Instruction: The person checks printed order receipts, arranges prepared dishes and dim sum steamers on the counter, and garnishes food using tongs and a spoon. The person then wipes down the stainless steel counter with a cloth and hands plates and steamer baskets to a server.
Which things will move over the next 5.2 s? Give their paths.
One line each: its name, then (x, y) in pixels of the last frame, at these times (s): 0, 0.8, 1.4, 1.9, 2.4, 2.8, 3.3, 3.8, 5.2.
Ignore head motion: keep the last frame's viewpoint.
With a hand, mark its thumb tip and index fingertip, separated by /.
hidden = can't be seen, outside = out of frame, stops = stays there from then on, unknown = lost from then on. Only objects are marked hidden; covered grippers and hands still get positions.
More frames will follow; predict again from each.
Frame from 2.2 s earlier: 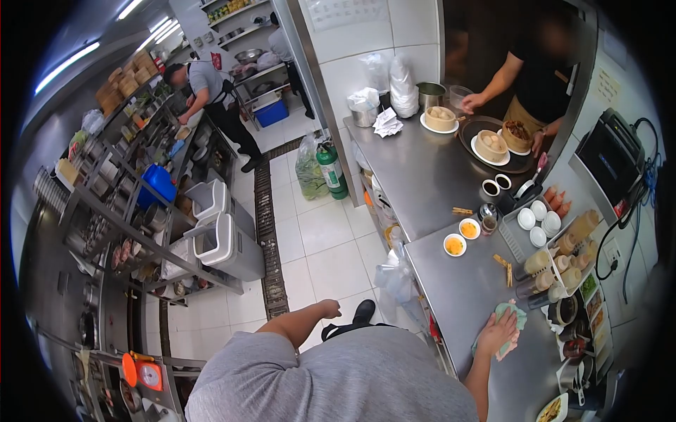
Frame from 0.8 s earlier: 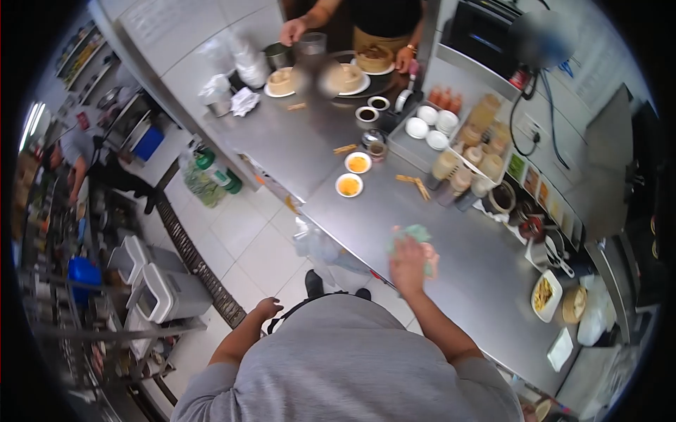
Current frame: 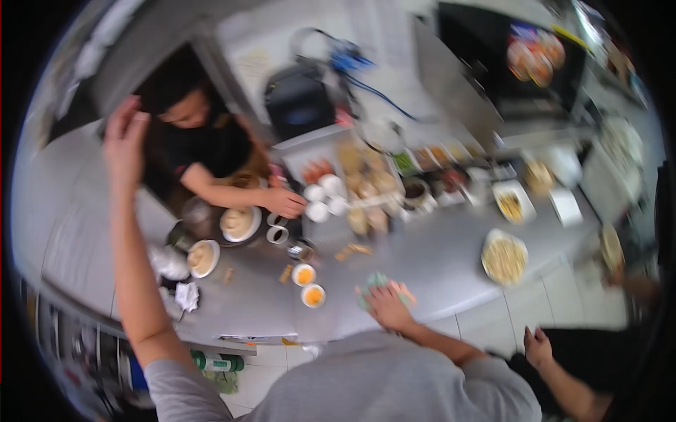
green and pink cloth: (380, 291) (416, 288) (416, 288) (416, 288) (540, 284) (472, 229) (463, 286) (465, 275) (465, 275)
square white bowl of fried rice: (505, 257) (507, 256) (451, 235) (437, 225) (436, 233) (479, 249) (464, 229) (441, 239) (438, 243)
white serving spoon: (489, 174) (489, 174) (489, 174) (489, 174) (489, 174) (489, 174) (489, 174) hidden (463, 224)
left hand: (144, 117)/(140, 102) (386, 274)/(389, 266) (417, 249)/(415, 240) (415, 247)/(408, 238) (415, 254)/(411, 242) (452, 266)/(451, 254) (452, 261)/(441, 251) (428, 264)/(418, 256) (412, 236)/(412, 228)
right hand: (372, 309)/(368, 296) (493, 276)/(496, 274) (465, 249)/(462, 247) (432, 278)/(423, 266) (532, 279)/(537, 268) (491, 233)/(481, 227) (478, 273)/(480, 260) (503, 170)/(504, 162) (473, 242)/(473, 236)

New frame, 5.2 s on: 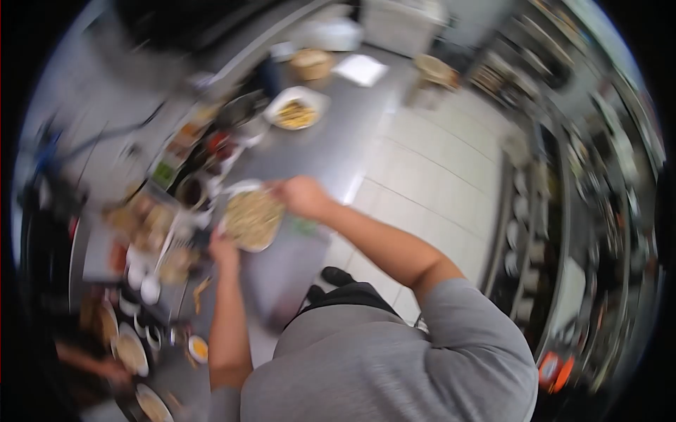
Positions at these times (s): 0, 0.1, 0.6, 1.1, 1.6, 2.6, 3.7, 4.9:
white serving spoon: (251, 187) (238, 193) (228, 211) (243, 207) (253, 213) (241, 119) stops
bamboo steamer of pale meat pieces: hidden hidden (184, 421) (184, 421) (184, 421) (208, 408) (180, 387) (164, 171)
large round white plate: hidden hidden (205, 407) (205, 407) (205, 407) (215, 401) (184, 379) (210, 187)
left hand: (225, 231)/(220, 223) (225, 231)/(221, 222) (226, 232)/(221, 220) (243, 246)/(225, 232) (276, 249)/(264, 236) (240, 415)/(243, 414) (188, 406)/(183, 395) (187, 219)/(190, 215)
right hand: (274, 196)/(270, 188) (261, 196)/(258, 190) (251, 209)/(248, 205) (275, 210)/(270, 201) (283, 225)/(277, 213) (229, 272)/(214, 275) (189, 146)/(194, 148) (197, 110)/(200, 117)

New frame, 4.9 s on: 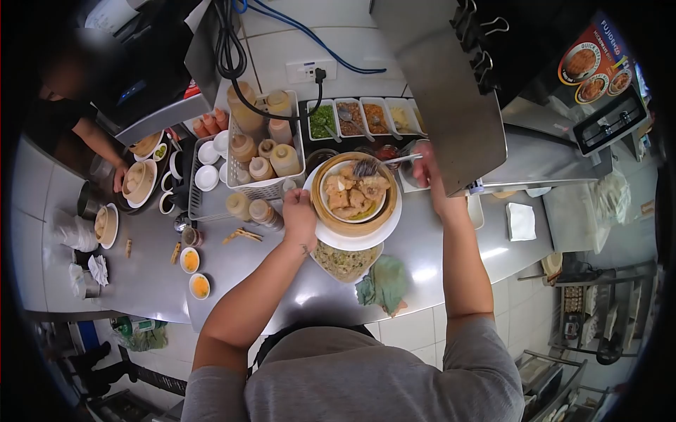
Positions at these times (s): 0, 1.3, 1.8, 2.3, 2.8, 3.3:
bamboo steamer of pale meat pieces: (354, 193) (164, 287) (115, 228) (127, 218) (129, 222) (135, 191)
large round white plate: (353, 206) (178, 292) (138, 273) stops
bamboo steamer of white dumplings: (137, 180) (137, 180) (137, 180) (137, 180) (130, 183) (124, 167)
left hand: (303, 192)/(308, 191) (151, 272)/(153, 272) (124, 273)/(127, 272) (127, 268)/(130, 268) (115, 195)/(117, 196) (107, 179)/(107, 180)
right hand: (423, 147)/(417, 154) (165, 266)/(173, 259) (119, 217)/(125, 218) (132, 205)/(139, 203) (137, 211)/(145, 210) (140, 181)/(147, 177)

